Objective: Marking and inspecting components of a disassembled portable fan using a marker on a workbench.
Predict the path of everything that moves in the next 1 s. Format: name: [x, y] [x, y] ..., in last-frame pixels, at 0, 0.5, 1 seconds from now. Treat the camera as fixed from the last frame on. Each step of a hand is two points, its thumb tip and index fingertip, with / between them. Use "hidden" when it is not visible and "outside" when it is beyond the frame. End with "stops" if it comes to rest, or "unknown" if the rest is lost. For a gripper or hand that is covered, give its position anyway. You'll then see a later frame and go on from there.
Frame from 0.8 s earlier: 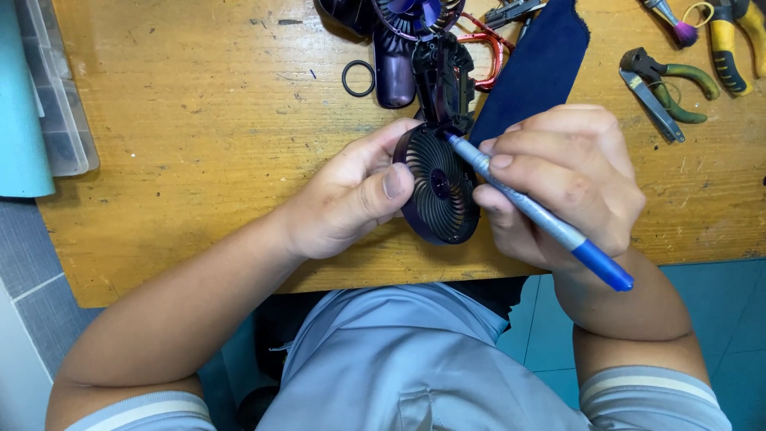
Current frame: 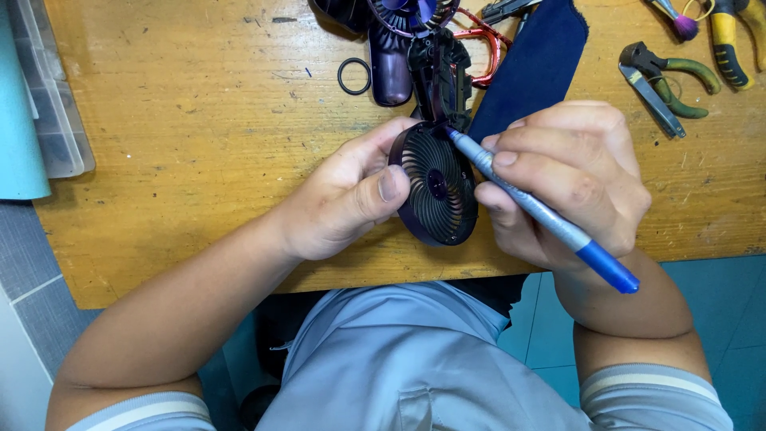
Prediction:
dark purple fan grille with hinged handle housing: [436, 160] [434, 157] [388, 133]
blue and silver marker: [542, 212] [565, 208] [619, 145]
left hand: [398, 182]/[450, 146] [397, 176]/[450, 138] [307, 125]/[424, 128]
right hand: [483, 190]/[497, 165] [505, 185]/[520, 158] [582, 120]/[583, 112]

